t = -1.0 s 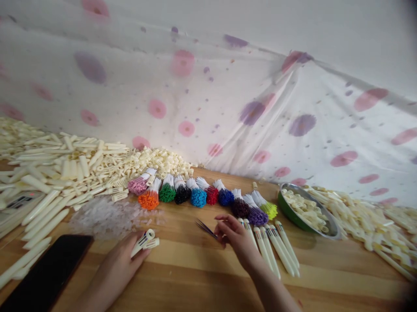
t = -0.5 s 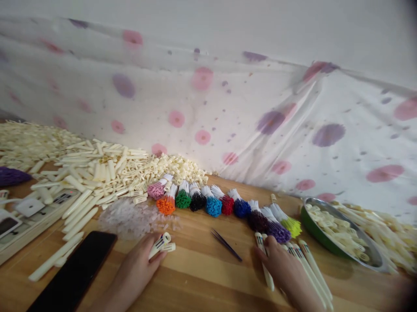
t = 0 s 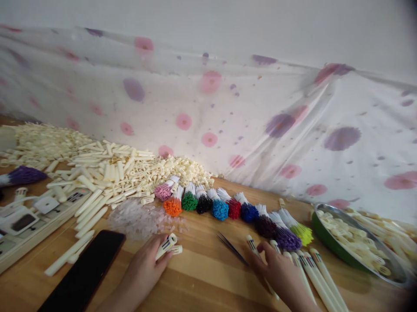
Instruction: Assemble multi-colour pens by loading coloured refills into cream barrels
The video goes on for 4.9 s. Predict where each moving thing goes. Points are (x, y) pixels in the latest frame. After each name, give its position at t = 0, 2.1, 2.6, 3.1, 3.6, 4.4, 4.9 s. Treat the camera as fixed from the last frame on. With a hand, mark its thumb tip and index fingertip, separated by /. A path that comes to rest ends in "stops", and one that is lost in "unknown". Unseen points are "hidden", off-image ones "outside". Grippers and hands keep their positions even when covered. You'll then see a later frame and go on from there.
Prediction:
cream multi-colour pen: (163, 249) hidden (154, 252) (154, 251) (157, 252) stops
right hand: (254, 251)/(258, 257) (180, 237)/(176, 231) (183, 242)/(178, 249) (180, 245)/(180, 257) (183, 239)/(183, 257) (184, 242)/(184, 260) (186, 245)/(186, 254)

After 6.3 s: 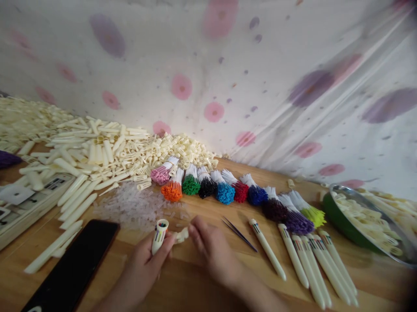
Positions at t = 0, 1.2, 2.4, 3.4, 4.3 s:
cream multi-colour pen: (157, 244) (169, 260) (170, 258) (173, 258) (182, 244)
cream plastic pen plunger: (181, 236) (187, 263) (184, 256) (187, 247) (199, 227)
left hand: (174, 237)/(166, 255) (173, 259)/(179, 261) (174, 259)/(181, 254) (178, 258)/(184, 257) (180, 248)/(181, 262)
right hand: (192, 225)/(192, 238) (196, 257)/(200, 277) (189, 254)/(194, 267) (188, 236)/(195, 255) (198, 217)/(207, 233)

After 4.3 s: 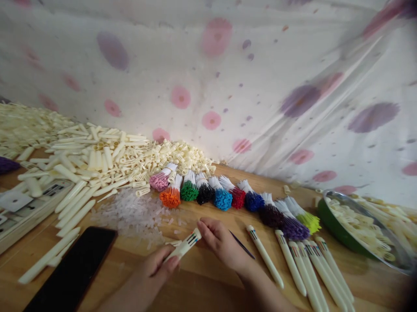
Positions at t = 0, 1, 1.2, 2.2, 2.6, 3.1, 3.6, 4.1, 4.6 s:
cream multi-colour pen: (180, 250) (179, 255) (181, 254) (182, 254) (180, 261) (187, 266) (180, 263) (178, 259) (179, 260)
cream plastic pen plunger: (197, 233) (191, 228) (190, 227) (190, 229) (188, 228) (199, 237) (192, 228) stops
left hand: (178, 255)/(180, 269) (184, 262)/(186, 251) (188, 277)/(187, 255) (185, 263)/(188, 273) (183, 264)/(183, 292) (185, 273)/(186, 296) (176, 260)/(182, 282) (173, 254)/(182, 272) unknown
right hand: (196, 223)/(206, 239) (188, 232)/(177, 232) (190, 229)/(172, 238) (202, 223)/(178, 233) (194, 233)/(176, 242) (205, 217)/(180, 244) (204, 224)/(172, 235) (192, 238)/(177, 237) (197, 225)/(176, 233)

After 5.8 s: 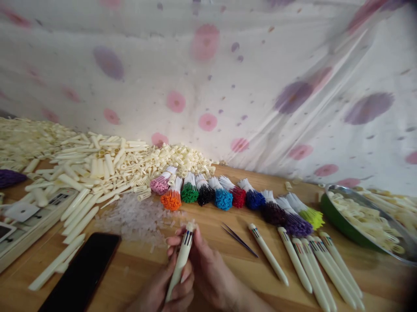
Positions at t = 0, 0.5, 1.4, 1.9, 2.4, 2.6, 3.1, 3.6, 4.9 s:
cream multi-colour pen: (180, 263) (181, 263) (179, 271) (181, 271) (293, 264) (281, 268) stops
cream plastic pen plunger: (191, 226) (190, 228) (192, 234) (191, 236) hidden hidden hidden hidden hidden
left hand: (181, 254)/(184, 281) (176, 251)/(183, 280) (182, 270)/(176, 293) (177, 261)/(186, 291) (189, 274)/(191, 259) (174, 259)/(176, 244) (131, 220)/(135, 211) (119, 197)/(118, 190) (156, 249)/(153, 243)
right hand: (199, 226)/(180, 232) (205, 225)/(179, 231) (197, 233)/(183, 226) (194, 235)/(182, 237) (268, 220)/(268, 223) (269, 229)/(269, 229) (192, 240)/(187, 239) (168, 226)/(162, 225) (173, 225)/(170, 227)

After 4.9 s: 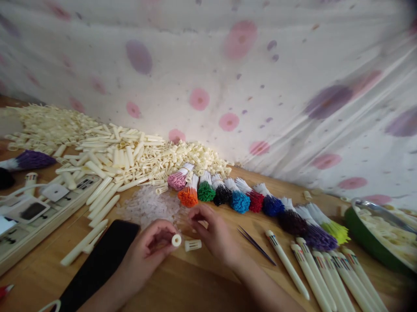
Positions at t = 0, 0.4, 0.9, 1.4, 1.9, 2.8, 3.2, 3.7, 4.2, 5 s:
cream plastic pen plunger: (176, 240) (188, 246) (195, 246) (198, 248) (196, 246) (196, 250) (192, 250) (194, 247) (193, 244) (197, 244)
left hand: (178, 242)/(175, 235) (184, 250)/(190, 240) (186, 252)/(195, 238) (190, 255)/(200, 242) (189, 252)/(192, 241) (194, 257)/(198, 245) (193, 253)/(188, 265) (196, 250)/(188, 250) (190, 236)/(185, 262) (193, 244)/(191, 260)
right hand: (192, 220)/(189, 222) (204, 237)/(199, 245) (203, 244)/(202, 248) (203, 245)/(203, 246) (202, 243)/(202, 248) (201, 240)/(207, 259) (199, 238)/(208, 260) (200, 235)/(206, 255) (199, 237)/(203, 253) (199, 235)/(202, 255)

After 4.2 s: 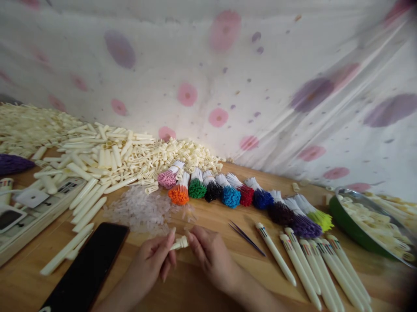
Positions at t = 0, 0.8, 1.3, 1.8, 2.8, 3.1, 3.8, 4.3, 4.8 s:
cream plastic pen plunger: (180, 244) (184, 243) (179, 272) (188, 266) (208, 264) stops
cream plastic pen plunger: hidden hidden hidden hidden hidden hidden (172, 223) (196, 246) (196, 244)
left hand: (179, 235)/(175, 262) (182, 242)/(180, 259) (181, 271)/(179, 293) (187, 268)/(183, 292) unknown
right hand: (187, 235)/(193, 251) (188, 233)/(192, 253) (187, 262)/(190, 273) (194, 259)/(192, 272) (210, 239)/(217, 253) (191, 224)/(190, 228) (197, 221)/(198, 225) (208, 242)/(208, 246) (203, 239)/(204, 245)

